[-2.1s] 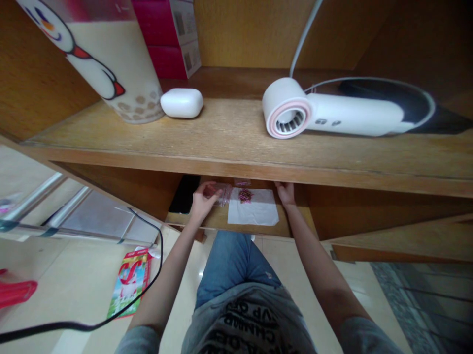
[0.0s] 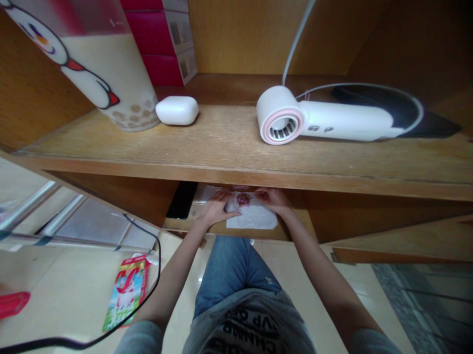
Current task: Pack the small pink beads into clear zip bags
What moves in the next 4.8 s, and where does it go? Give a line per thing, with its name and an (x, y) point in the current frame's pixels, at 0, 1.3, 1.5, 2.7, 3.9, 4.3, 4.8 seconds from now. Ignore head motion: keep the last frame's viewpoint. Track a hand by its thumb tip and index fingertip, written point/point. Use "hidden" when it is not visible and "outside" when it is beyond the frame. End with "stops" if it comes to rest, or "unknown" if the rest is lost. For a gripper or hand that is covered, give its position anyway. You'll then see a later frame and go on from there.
right hand: (258, 195)/(255, 194) (250, 203)/(250, 200) (250, 205)/(251, 204) (247, 203)/(244, 201) (245, 205)/(243, 204) (243, 203)/(241, 201) (248, 206)/(247, 205)

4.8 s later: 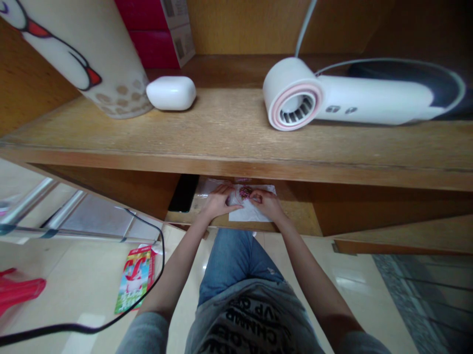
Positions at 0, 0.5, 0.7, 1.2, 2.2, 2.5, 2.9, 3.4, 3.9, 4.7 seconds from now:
right hand: (251, 199)/(250, 198) (251, 200)/(248, 199) (248, 198)/(246, 198) (243, 191)/(241, 191) (246, 185)/(245, 186) (242, 197)/(241, 197) (243, 197)/(241, 196) (253, 189)/(252, 189) (253, 194)/(252, 190) (251, 197)/(249, 191)

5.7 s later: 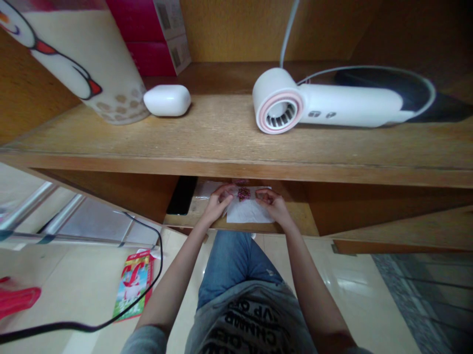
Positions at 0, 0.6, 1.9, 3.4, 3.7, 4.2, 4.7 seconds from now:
clear zip bag: (231, 195) (240, 205) (243, 203) (249, 209) (251, 209) (252, 210) (251, 213)
left hand: (232, 195)/(235, 187) (239, 193)/(249, 199) (233, 186)/(243, 194) (242, 206)/(246, 210) (245, 206)/(250, 211) (248, 207)/(252, 212) (250, 209)/(251, 209)
right hand: (256, 199)/(256, 194) (250, 196)/(248, 192) (253, 205)/(251, 204) (256, 204)/(253, 205) (258, 204)/(256, 206) (256, 205)/(257, 206) (253, 208)/(251, 208)

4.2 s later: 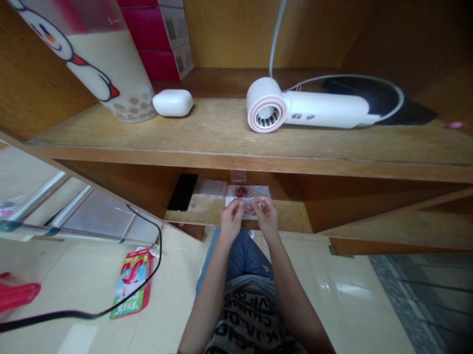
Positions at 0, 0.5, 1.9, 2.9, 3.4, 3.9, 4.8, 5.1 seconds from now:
clear zip bag: (248, 206) (247, 208) (250, 208) (242, 178) (240, 178) stops
clear zip bag: hidden hidden hidden (213, 187) (213, 187) (213, 187) (220, 189) (223, 189)
left hand: (244, 203)/(249, 208) (246, 205)/(247, 206) (245, 209)/(247, 205) (212, 191)/(215, 192) (212, 191)/(215, 193) (211, 191)/(215, 193) (224, 201)/(226, 182) (230, 201)/(230, 183)
right hand: (252, 201)/(253, 203) (249, 204)/(248, 205) (256, 203)/(249, 200) (247, 170)/(247, 171) unknown

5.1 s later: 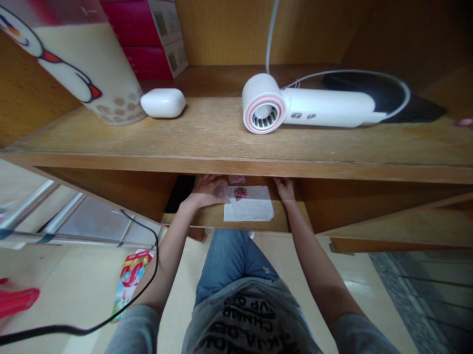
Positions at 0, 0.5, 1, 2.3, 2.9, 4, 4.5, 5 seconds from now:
clear zip bag: (221, 191) (230, 201) stops
left hand: (229, 203)/(229, 185) (238, 210)/(236, 196) stops
right hand: (274, 176)/(274, 174) (274, 176)/(274, 173) (260, 185)/(260, 184) (237, 200)/(236, 201) (245, 195)/(245, 194) (243, 200)/(242, 199) stops

